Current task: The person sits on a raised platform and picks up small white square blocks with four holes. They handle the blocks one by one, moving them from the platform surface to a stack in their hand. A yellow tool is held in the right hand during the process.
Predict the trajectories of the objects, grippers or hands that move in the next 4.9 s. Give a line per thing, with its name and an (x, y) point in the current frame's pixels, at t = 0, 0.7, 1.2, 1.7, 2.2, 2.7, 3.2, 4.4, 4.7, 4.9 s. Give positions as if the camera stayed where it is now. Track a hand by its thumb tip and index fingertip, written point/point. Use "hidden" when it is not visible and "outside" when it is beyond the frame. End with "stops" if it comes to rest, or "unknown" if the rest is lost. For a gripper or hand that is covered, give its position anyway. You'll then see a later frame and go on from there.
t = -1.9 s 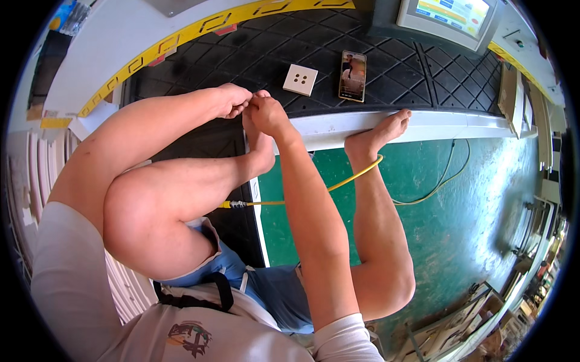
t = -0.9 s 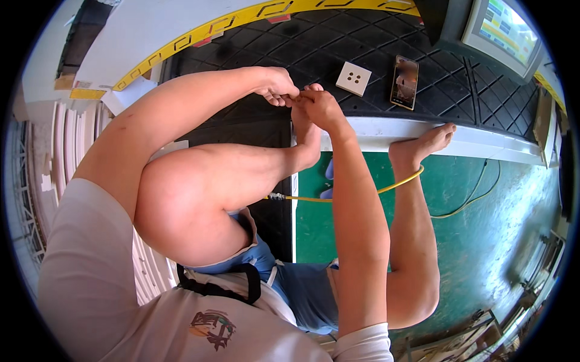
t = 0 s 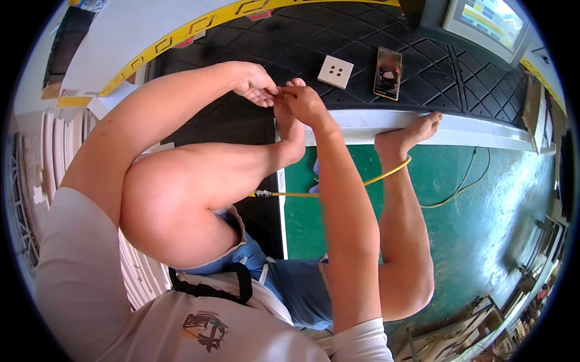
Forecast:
left hand: (278, 92)/(278, 98) (278, 93)/(275, 99) (272, 96)/(267, 100) (301, 141)/(295, 147) (309, 172)/(307, 161) (284, 97)/(286, 81) (284, 88)/(286, 89) (276, 89)/(275, 96) (279, 90)/(277, 96) (280, 89)/(280, 94)
right hand: (284, 94)/(281, 90) (283, 96)/(280, 90) (283, 96)/(281, 91) (330, 122)/(327, 115) (326, 159)/(323, 155) (322, 147)/(319, 143) (317, 146)/(313, 141) (282, 92)/(284, 88) (280, 94)/(280, 91) (280, 95)/(279, 91)

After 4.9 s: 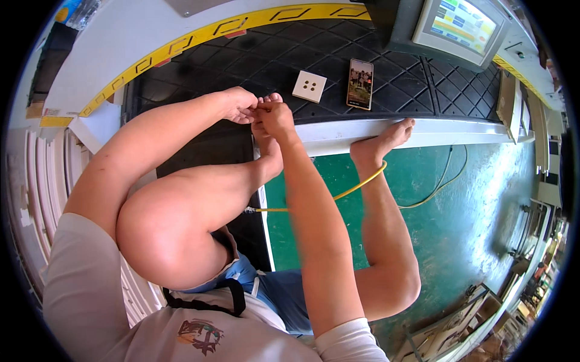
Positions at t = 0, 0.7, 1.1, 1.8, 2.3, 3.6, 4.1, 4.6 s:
left hand: (257, 105)/(257, 110) (257, 113)/(260, 109) (262, 111)/(263, 110) (261, 116)/(262, 114) (260, 117)/(261, 114) (264, 116)/(264, 113) (263, 117)/(264, 112) (261, 119)/(263, 108)
right hand: (257, 111)/(256, 107) (260, 108)/(264, 105) (264, 109)/(269, 109) (262, 109)/(270, 106) (264, 107)/(268, 105) (257, 110)/(272, 116) (264, 114)/(274, 105) (306, 138)/(302, 147)

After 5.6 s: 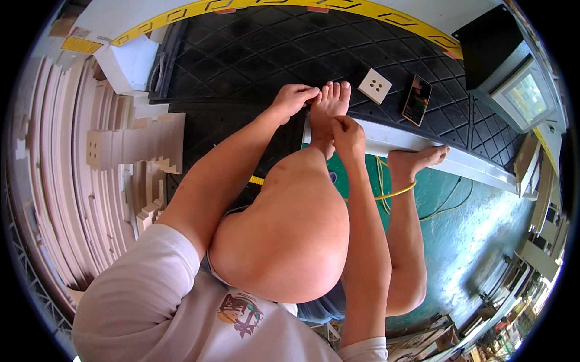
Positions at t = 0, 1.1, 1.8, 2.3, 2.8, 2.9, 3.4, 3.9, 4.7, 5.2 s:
left hand: (317, 90)/(319, 94) (315, 87)/(314, 97) (312, 88)/(315, 98) (320, 94)/(321, 90) (318, 99)/(318, 94) (320, 100)/(321, 95) (315, 102)/(315, 97) (313, 102)/(316, 96) (312, 101)/(314, 95) (309, 101)/(308, 96)
right hand: (335, 122)/(335, 121) (319, 102)/(319, 88) (316, 108)/(313, 91) (317, 108)/(316, 105) (323, 96)/(326, 93) (325, 96)/(328, 93) (317, 93)/(322, 96) (315, 95)/(320, 97) (316, 93)/(318, 96) (308, 92)/(311, 100)

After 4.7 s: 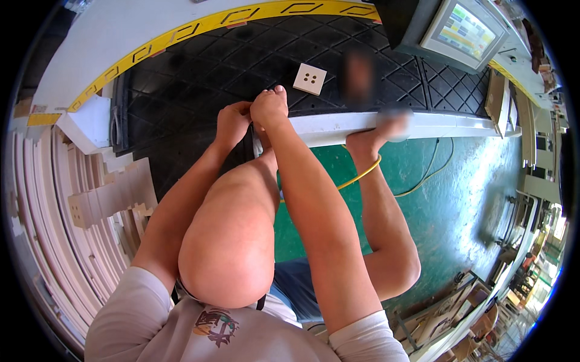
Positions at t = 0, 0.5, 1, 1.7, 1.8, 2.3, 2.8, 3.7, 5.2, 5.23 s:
yellow air hose with blow gun: (347, 184) (347, 184) (347, 184) (347, 184) (347, 184) (347, 184) (347, 184) (347, 184) (296, 220) (303, 223)
left hand: (255, 113)/(256, 107) (252, 114)/(251, 109) (258, 112)/(259, 106) (258, 111)/(258, 106) (256, 112)/(256, 107) (255, 112)/(258, 107) (257, 112)/(258, 106) (256, 111)/(257, 105) (246, 99)/(247, 111) (242, 99)/(243, 113)
right hand: (259, 104)/(263, 106) (251, 105)/(258, 111) (260, 107)/(264, 108) (258, 109)/(263, 106) (257, 109)/(261, 107) (259, 112)/(261, 110) (262, 115)/(263, 114) (260, 115)/(264, 111) (290, 233)/(296, 230) (301, 240)/(309, 236)

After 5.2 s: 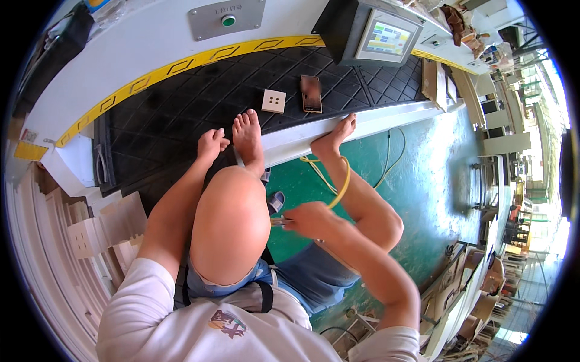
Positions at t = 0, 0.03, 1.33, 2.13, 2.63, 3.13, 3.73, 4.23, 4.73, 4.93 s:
yellow air hose with blow gun: (288, 221) (296, 221) (214, 266) stops
left hand: (223, 127)/(225, 138) (220, 127)/(222, 140) (268, 119)/(264, 116) (291, 131)/(293, 124) (293, 133)/(293, 128) (295, 135)/(294, 130) stops
right hand: (289, 227)/(293, 224) (301, 229)/(305, 225) (342, 271)/(327, 264) (304, 129)/(301, 133) (296, 129)/(298, 135) (294, 127)/(299, 138) (293, 128)/(302, 136) (291, 131)/(302, 140) (294, 130)/(299, 140) (297, 132)/(298, 138)

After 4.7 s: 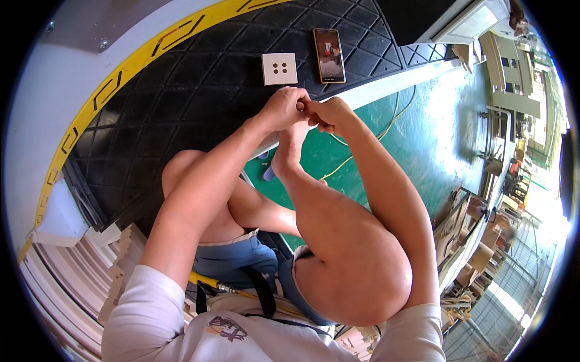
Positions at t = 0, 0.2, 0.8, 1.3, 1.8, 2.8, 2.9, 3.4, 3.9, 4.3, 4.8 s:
left hand: (306, 113)/(306, 106) (308, 116)/(307, 108) (302, 114)/(306, 105) (305, 113)/(307, 107) (305, 114)/(305, 106) (306, 116)/(307, 106) (307, 116)/(307, 106) (309, 114)/(310, 105) (308, 109)/(307, 104) (307, 103)/(302, 103) (282, 103)/(275, 105)
right hand: (304, 107)/(312, 120) (308, 109)/(310, 118) (304, 111)/(312, 119) (308, 110)/(309, 116) (307, 109)/(310, 116) (307, 113)/(314, 119) (306, 113)/(315, 120) (313, 115)/(319, 111) (328, 127)/(337, 125) (290, 108)/(293, 100) (268, 115)/(275, 103)

